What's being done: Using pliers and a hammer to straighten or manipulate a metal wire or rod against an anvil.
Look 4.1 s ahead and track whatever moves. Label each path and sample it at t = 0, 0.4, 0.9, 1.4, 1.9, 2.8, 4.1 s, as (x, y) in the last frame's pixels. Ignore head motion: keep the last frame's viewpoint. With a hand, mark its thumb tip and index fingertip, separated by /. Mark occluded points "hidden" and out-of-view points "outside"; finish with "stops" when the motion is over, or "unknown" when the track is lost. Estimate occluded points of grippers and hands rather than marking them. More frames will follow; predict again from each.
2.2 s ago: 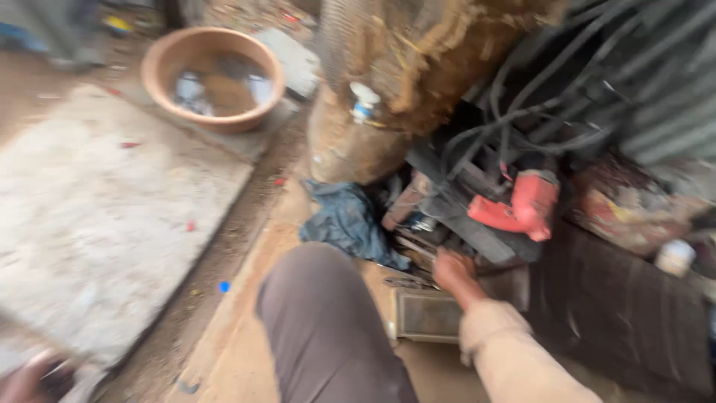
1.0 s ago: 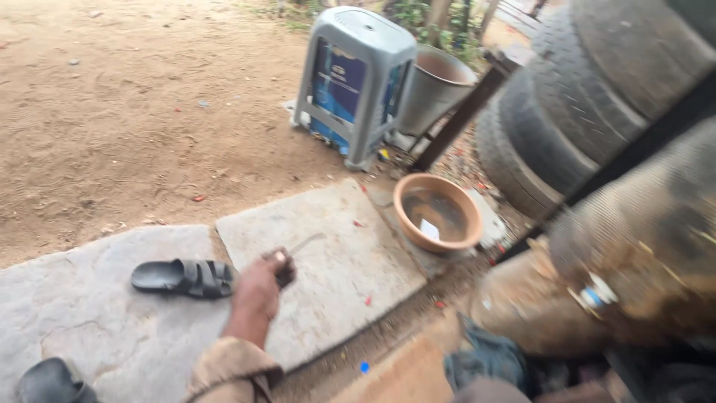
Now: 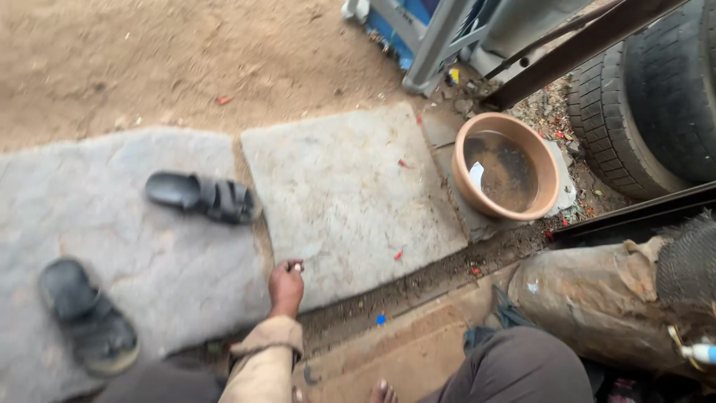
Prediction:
thin bent metal wire: (308, 257) (294, 258) (270, 277) (311, 281) (310, 288) (311, 288) (323, 283)
long metal pliers with rounded head: hidden hidden (494, 252) (363, 297) (336, 300) (336, 290) (555, 367)
left hand: (296, 264)/(300, 261) (280, 278)/(277, 263) (281, 290)/(284, 290) (290, 294)/(293, 294) (295, 296)/(295, 297) (289, 297)/(293, 298) (327, 319)/(321, 315)
right hand: (550, 390)/(552, 375) (574, 370)/(575, 354) (505, 277)/(521, 265) (365, 312)/(367, 319) (338, 319)/(344, 326) (334, 311)/(342, 315) outside

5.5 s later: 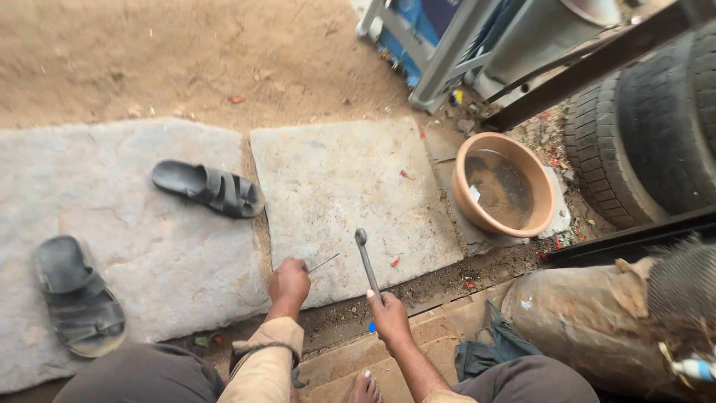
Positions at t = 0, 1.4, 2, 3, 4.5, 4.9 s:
long metal pliers with rounded head: (369, 270) (343, 275) (350, 264) (340, 284) (339, 290) (346, 280)
right hand: (371, 292)/(373, 307) (346, 297)/(355, 301) (348, 288)/(355, 296) (345, 306)/(353, 313) (346, 308)/(354, 304) (349, 306)/(358, 309)

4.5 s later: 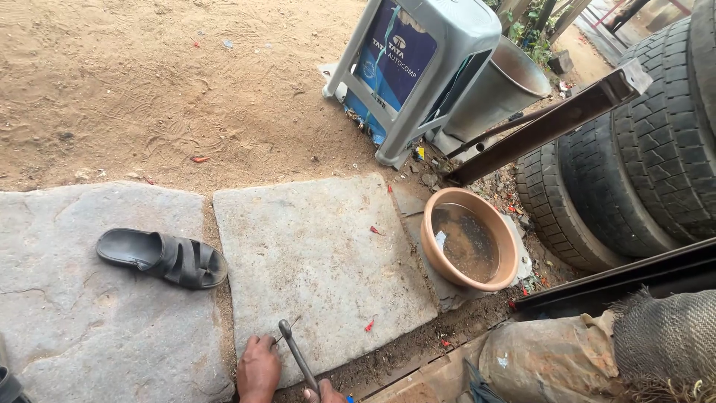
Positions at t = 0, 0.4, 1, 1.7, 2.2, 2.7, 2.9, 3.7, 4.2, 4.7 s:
thin bent metal wire: (281, 336) (281, 327) (277, 331) (300, 295) (321, 361) (325, 376) (320, 362) (320, 366) (306, 359) (303, 361)
long metal pliers with rounded head: (301, 360) (307, 349) (301, 350) (357, 308) (385, 379) outside (382, 399) outside outside outside
left hand: (272, 349)/(273, 343) (264, 345)/(269, 338) (273, 342)/(272, 344) (278, 317)/(278, 320) (291, 378)/(288, 381) (286, 375)/(288, 382) (288, 371)/(284, 379) (296, 385)/(302, 375) (304, 379)/(304, 371) (303, 382)/(308, 376)
right hand: (308, 381)/(317, 375) (311, 380)/(322, 381) (308, 375)/(312, 391) (373, 339)/(372, 358) outside outside outside outside outside outside

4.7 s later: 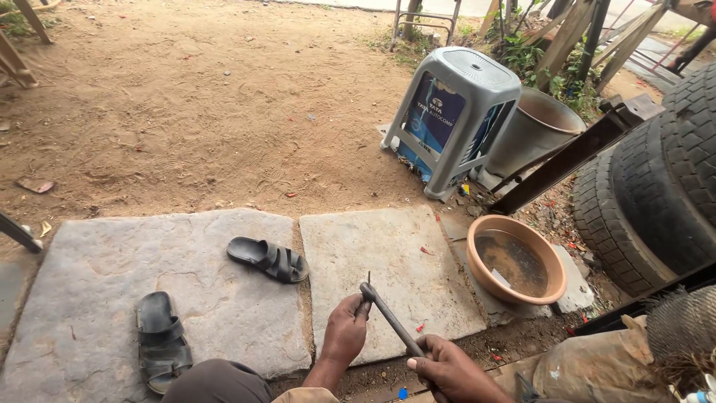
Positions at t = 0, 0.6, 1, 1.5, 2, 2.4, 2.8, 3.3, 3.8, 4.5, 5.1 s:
thin bent metal wire: (368, 291) (366, 297) (363, 311) (354, 326) (354, 332) (350, 327) (348, 334) (349, 336) (349, 334) stops
long metal pliers with rounded head: (395, 325) (387, 331) (380, 339) (372, 345) (368, 343) (364, 343) (359, 343) (360, 346) (358, 346) (356, 345) (358, 340)
left hand: (368, 303)/(372, 303) (366, 310)/(372, 309) (361, 322)/(363, 320) (357, 334)/(360, 336) (354, 336)/(354, 339) (345, 338)/(347, 341) (379, 349)/(383, 359) (371, 354)/(373, 367) (368, 353)/(370, 368) (365, 353)/(369, 365) (366, 355)/(361, 361)
right hand: (408, 363)/(410, 359) (392, 370)/(397, 363) (385, 367)/(388, 368) (374, 366)/(378, 366) (370, 364)/(375, 365) (366, 364)/(371, 368) (365, 367)/(371, 380) (361, 369)/(365, 377) (358, 374)/(364, 373) (358, 374)/(364, 372) (356, 369)/(363, 363)

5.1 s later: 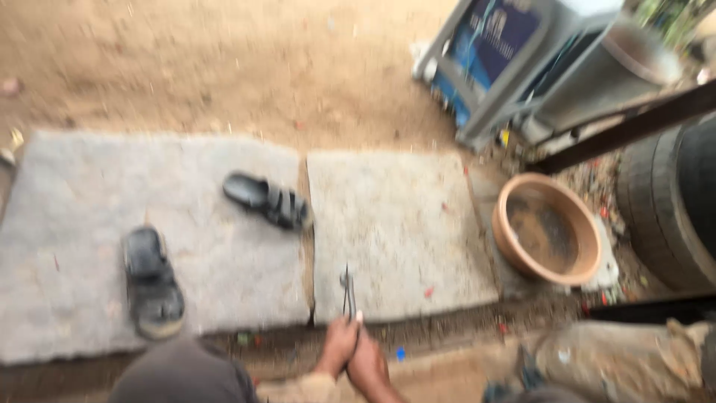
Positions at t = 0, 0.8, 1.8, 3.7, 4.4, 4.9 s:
thin bent metal wire: (346, 291) (346, 290) (338, 314) (359, 285) (356, 288) (352, 282)
long metal pliers with rounded head: (352, 303) (352, 302) (344, 327) (363, 296) (377, 310) (375, 310)
left hand: (359, 319)/(353, 322) (360, 314)/(358, 320) (352, 337)/(354, 347) (367, 310)/(364, 315) (336, 302)/(334, 293) (338, 299)/(334, 292)
right hand: (347, 338)/(355, 331) (348, 338)/(355, 333) (357, 322)/(365, 316) (360, 349)/(367, 345) (374, 319)/(374, 325) (374, 319)/(368, 321)

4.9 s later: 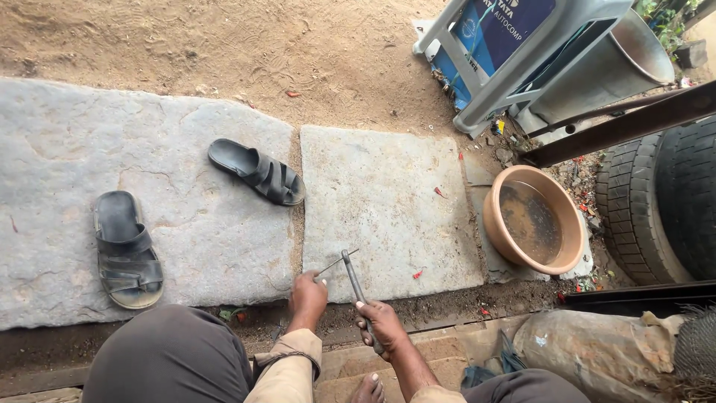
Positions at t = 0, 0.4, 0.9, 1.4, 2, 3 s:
long metal pliers with rounded head: (359, 294) (354, 296) (353, 292) (345, 291) (343, 288) (338, 288)
left hand: (320, 280)/(316, 273) (312, 280)/(311, 276) (324, 282)/(323, 280) (328, 283)/(326, 282) stops
right hand: (358, 303)/(351, 305) (355, 307)/(349, 306) (352, 309)/(350, 310) (344, 313)/(350, 311) (341, 311)/(350, 313) (336, 314)/(342, 312)

